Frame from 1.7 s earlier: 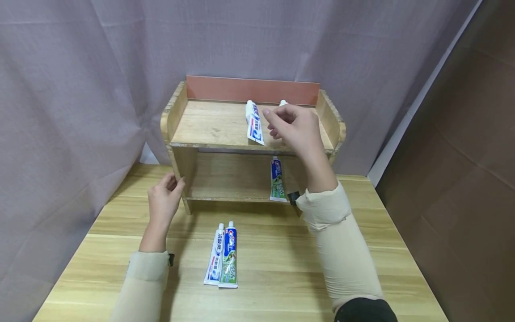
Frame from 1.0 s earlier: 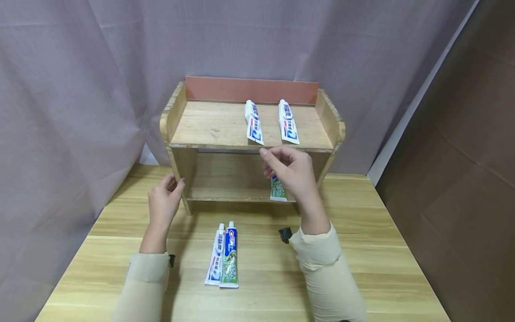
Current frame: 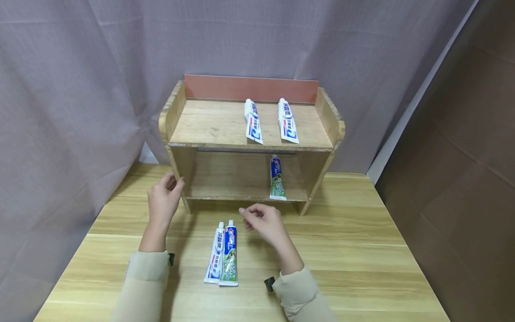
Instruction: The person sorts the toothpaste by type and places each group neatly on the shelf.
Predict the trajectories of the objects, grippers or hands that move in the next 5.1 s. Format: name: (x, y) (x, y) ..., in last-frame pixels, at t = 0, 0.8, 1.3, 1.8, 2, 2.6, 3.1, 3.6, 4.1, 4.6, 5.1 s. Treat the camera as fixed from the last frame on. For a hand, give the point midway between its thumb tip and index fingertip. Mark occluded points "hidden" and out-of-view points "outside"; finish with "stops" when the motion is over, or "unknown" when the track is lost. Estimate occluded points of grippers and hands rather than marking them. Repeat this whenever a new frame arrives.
right hand: (251, 213) (243, 236) (240, 244) (242, 248) (241, 248) (241, 250) (241, 250) (242, 250) (242, 249) (244, 247) (245, 243)

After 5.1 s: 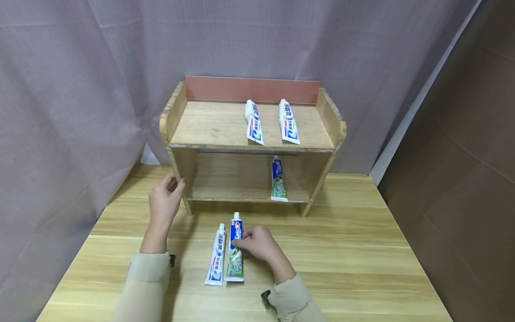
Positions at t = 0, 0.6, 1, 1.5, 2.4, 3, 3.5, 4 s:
blue and green toothpaste tube: (236, 249) (236, 243) (239, 237) (239, 230) (242, 209) (249, 190) (248, 185) (248, 182)
right hand: (246, 244) (247, 239) (249, 233) (250, 227) (254, 206) (258, 189) (258, 183) (258, 179)

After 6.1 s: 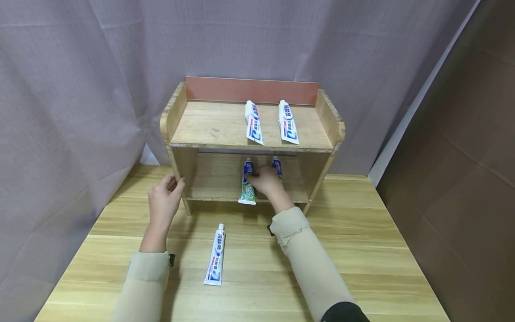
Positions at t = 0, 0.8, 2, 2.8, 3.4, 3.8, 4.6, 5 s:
right hand: (260, 180) (258, 178) (257, 187) (247, 209) (241, 223) (239, 228) (229, 245) (226, 249)

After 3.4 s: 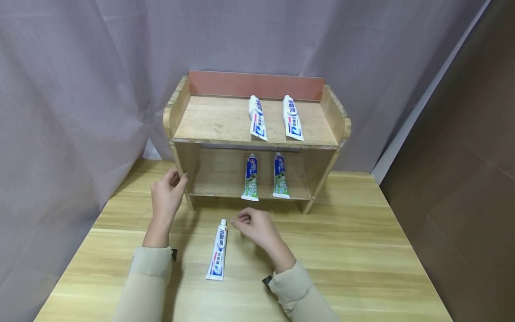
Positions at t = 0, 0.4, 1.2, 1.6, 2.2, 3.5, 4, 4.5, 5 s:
right hand: (244, 219) (241, 225) (231, 241) stops

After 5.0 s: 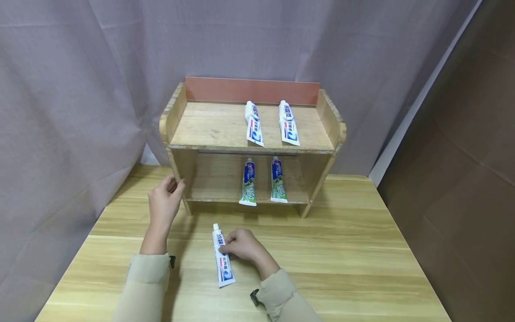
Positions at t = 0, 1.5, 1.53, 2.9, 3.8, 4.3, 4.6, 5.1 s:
white toothpaste tube with blue lettering: (222, 256) (226, 248) (226, 248) (225, 240) (221, 225) (220, 220) (220, 217) (217, 211)
right hand: (231, 249) (235, 241) (235, 241) (233, 233) (230, 218) (230, 213) (229, 211) (227, 205)

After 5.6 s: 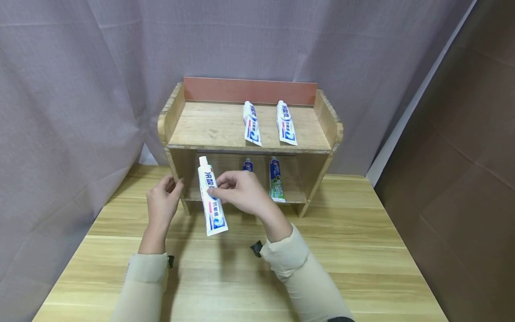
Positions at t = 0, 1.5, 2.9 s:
white toothpaste tube with blue lettering: (211, 197) (206, 136) (212, 120)
right hand: (220, 190) (217, 129) (227, 112)

